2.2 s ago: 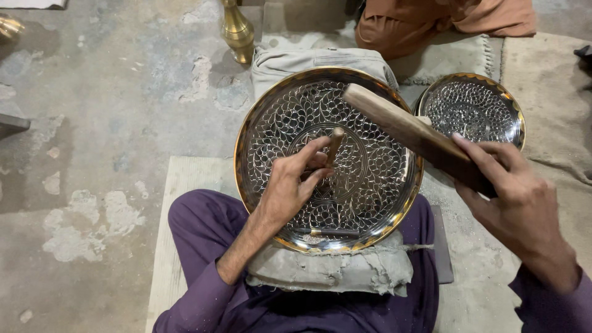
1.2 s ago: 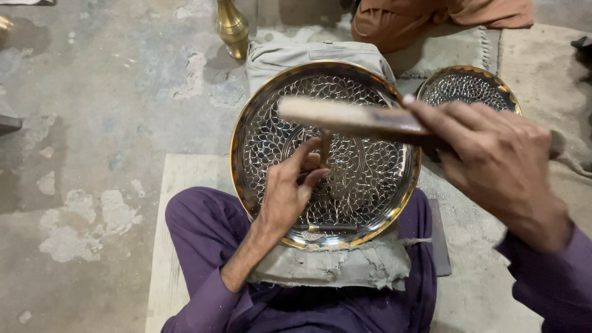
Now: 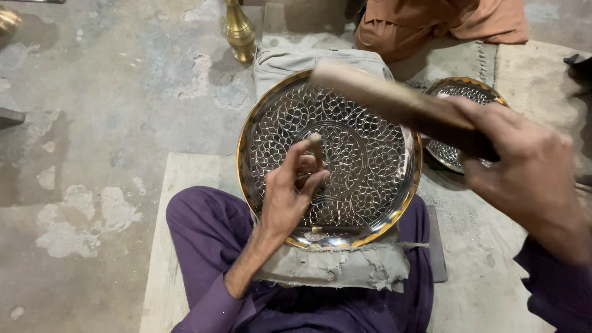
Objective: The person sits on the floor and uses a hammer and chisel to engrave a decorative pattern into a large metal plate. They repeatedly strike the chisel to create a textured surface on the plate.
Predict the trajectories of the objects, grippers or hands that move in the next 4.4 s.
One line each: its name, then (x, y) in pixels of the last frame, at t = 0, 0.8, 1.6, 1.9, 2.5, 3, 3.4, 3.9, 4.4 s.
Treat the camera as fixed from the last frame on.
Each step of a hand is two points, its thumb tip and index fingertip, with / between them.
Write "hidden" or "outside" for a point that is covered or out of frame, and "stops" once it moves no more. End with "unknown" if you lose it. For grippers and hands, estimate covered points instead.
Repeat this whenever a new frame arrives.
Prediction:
long wooden striking mallet: (426, 115) (421, 136) (396, 119) (366, 114) (386, 131) (381, 120) (382, 127) (420, 131) (411, 142)
wooden-handled engraving chisel: (317, 157) (333, 157) (313, 162) (309, 166) (310, 166) (317, 164) (320, 167) (327, 154) (334, 159)
left hand: (325, 171)/(316, 141) (324, 177)/(329, 143) (321, 176)/(309, 150) (321, 179)/(302, 154) (321, 177)/(306, 154) (323, 182)/(310, 152) (324, 182)/(317, 156) (329, 176)/(326, 145) (328, 177)/(331, 146)
right hand: (467, 149)/(449, 97) (452, 163)/(437, 120) (429, 140)/(411, 96) (415, 144)/(385, 90) (412, 140)/(378, 104) (413, 152)/(390, 112) (412, 159)/(405, 110) (441, 171)/(446, 120) (438, 174)/(438, 131)

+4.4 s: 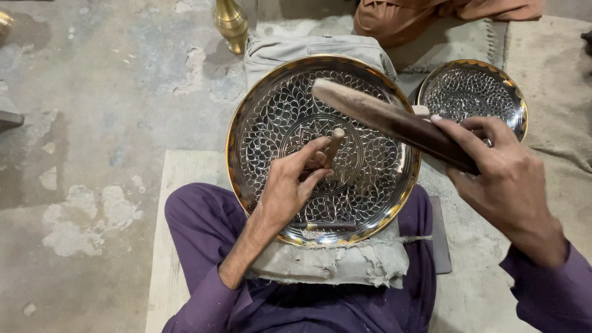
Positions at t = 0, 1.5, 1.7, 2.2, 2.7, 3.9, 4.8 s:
long wooden striking mallet: (412, 131) (413, 165) (408, 162) (411, 162) (435, 142) (400, 131) (418, 140)
wooden-handled engraving chisel: (332, 152) (355, 172) (349, 167) (350, 168) (324, 148) (318, 152) (336, 152)
left hand: (327, 170)/(329, 138) (323, 184)/(363, 158) (332, 181)/(358, 154) (330, 186)/(355, 154) (323, 166)/(321, 134) (325, 167)/(321, 142) (324, 169)/(337, 135)
right hand: (441, 165)/(440, 120) (437, 194)/(443, 163) (436, 187)/(440, 162) (438, 186)/(441, 160) (448, 185)/(455, 147) (411, 144)/(399, 105) (434, 157)/(418, 124)

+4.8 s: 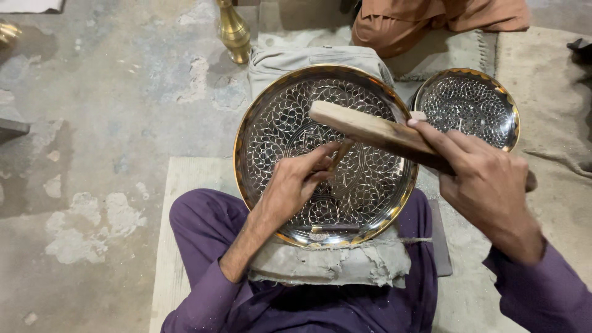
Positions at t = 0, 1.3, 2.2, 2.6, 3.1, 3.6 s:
long wooden striking mallet: (416, 145) (460, 239) (442, 275) (415, 273) (435, 305) (436, 319)
wooden-handled engraving chisel: (338, 157) (313, 187) (174, 297) (222, 207) (305, 218) (307, 221)
left hand: (326, 174)/(338, 141) (294, 200)/(302, 181) (194, 323)/(174, 289) (233, 224)/(220, 243) (302, 227)/(313, 209) (308, 226)/(315, 211)
right hand: (432, 160)/(416, 129) (425, 260)/(439, 250) (408, 271)/(414, 253) (390, 279)/(393, 245) (434, 313)/(443, 287) (423, 319)/(434, 296)

